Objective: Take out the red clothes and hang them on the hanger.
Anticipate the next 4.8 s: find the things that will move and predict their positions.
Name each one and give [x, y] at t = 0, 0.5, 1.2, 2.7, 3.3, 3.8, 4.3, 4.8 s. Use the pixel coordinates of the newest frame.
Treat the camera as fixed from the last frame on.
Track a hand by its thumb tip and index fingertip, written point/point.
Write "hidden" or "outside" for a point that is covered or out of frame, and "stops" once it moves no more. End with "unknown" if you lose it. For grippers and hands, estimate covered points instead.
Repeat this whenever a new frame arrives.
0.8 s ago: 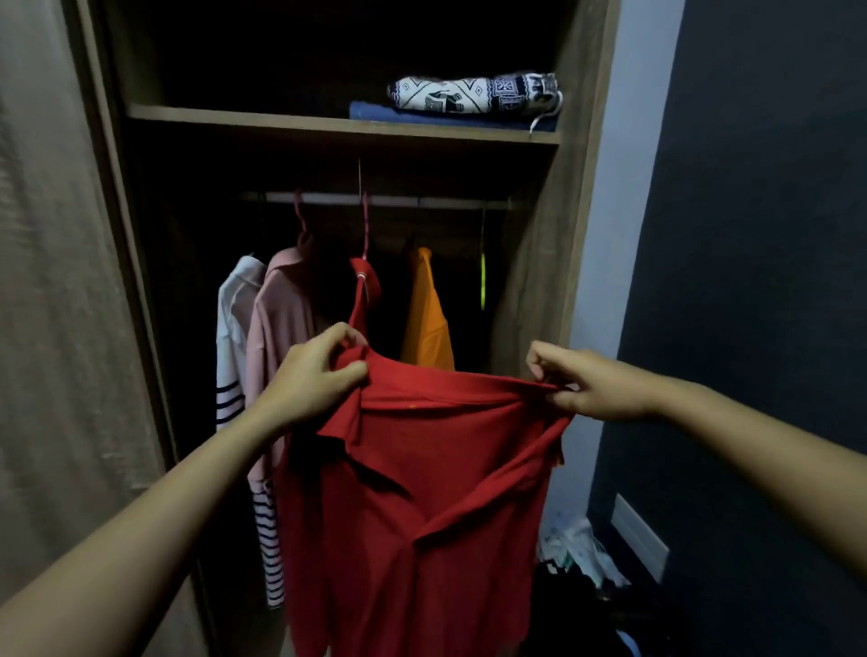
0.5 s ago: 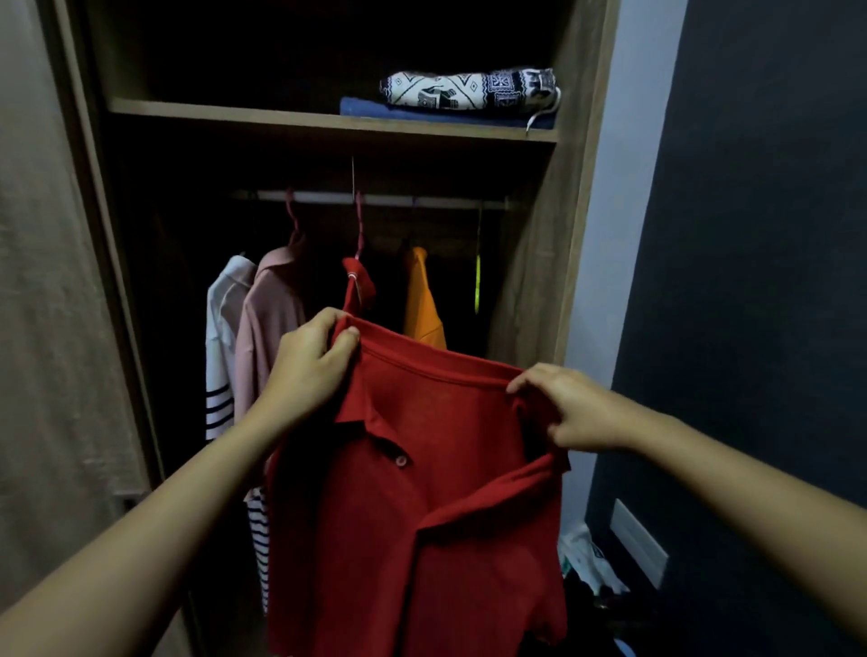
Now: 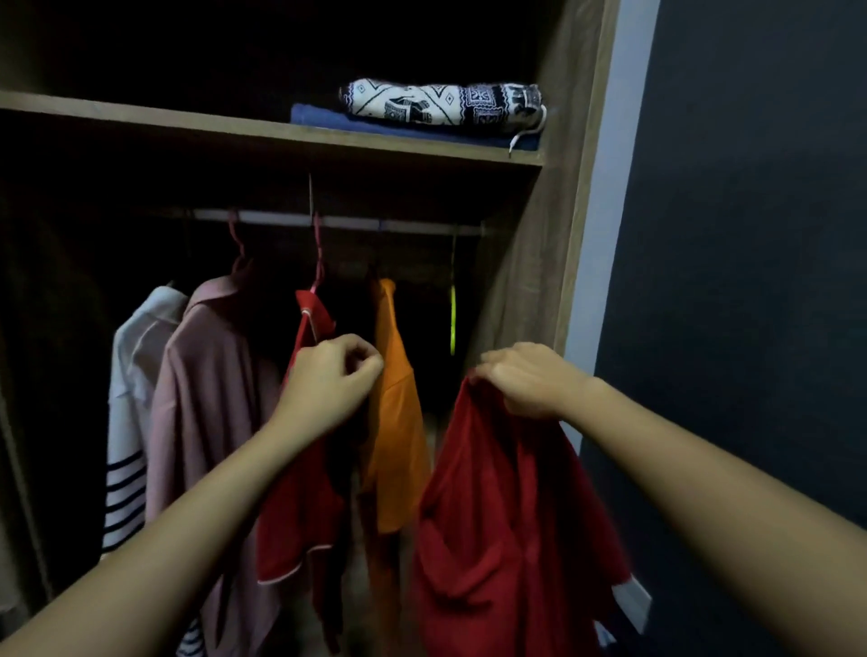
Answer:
red polo shirt: [508, 528] [500, 474] [496, 508] outside outside outside outside outside
lime green plastic hanger: [452, 314] [451, 294] [438, 284] [375, 431] [450, 561] [427, 524] [356, 483] [386, 439]
left hand: [384, 353]/[387, 361] [462, 310]/[431, 297] [431, 297]/[424, 300] [429, 633]/[409, 565] [280, 601]/[295, 541] [258, 515]/[267, 483] [113, 551]/[174, 477] [261, 445]/[245, 468]
right hand: [503, 383]/[477, 374] [510, 392]/[506, 370] [507, 390]/[504, 370] [392, 356]/[422, 349] [463, 495]/[495, 475] [462, 439]/[467, 441] [514, 443]/[502, 465] [399, 425]/[398, 401]

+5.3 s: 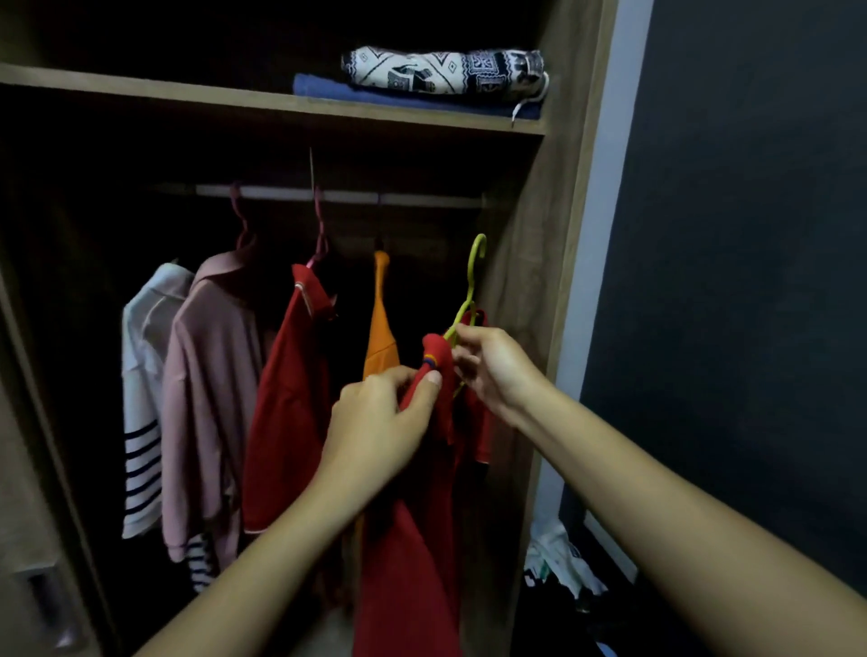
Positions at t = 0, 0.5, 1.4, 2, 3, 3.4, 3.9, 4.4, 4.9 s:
red polo shirt: [417, 515] [453, 417] [443, 369] [442, 396] [395, 428] stops
lime green plastic hanger: [459, 325] [449, 282] [435, 244] [425, 238] hidden hidden hidden hidden hidden
wooden sliding wardrobe door: [27, 542] [27, 542] [27, 542] [27, 542] [27, 542] [27, 542] outside outside [206, 456]
left hand: [437, 364]/[436, 386] [401, 282]/[372, 249] [379, 289]/[383, 265] [376, 262]/[356, 246] [141, 538]/[142, 483] outside/[3, 463] [6, 516]/[34, 453] [175, 486]/[210, 441] [379, 467]/[410, 428]
right hand: [452, 329]/[451, 339] [442, 322]/[435, 299] [435, 267]/[439, 263] [423, 267]/[437, 232] outside/[200, 606] outside outside/[22, 620] [216, 632]/[198, 596] [403, 594]/[387, 559]

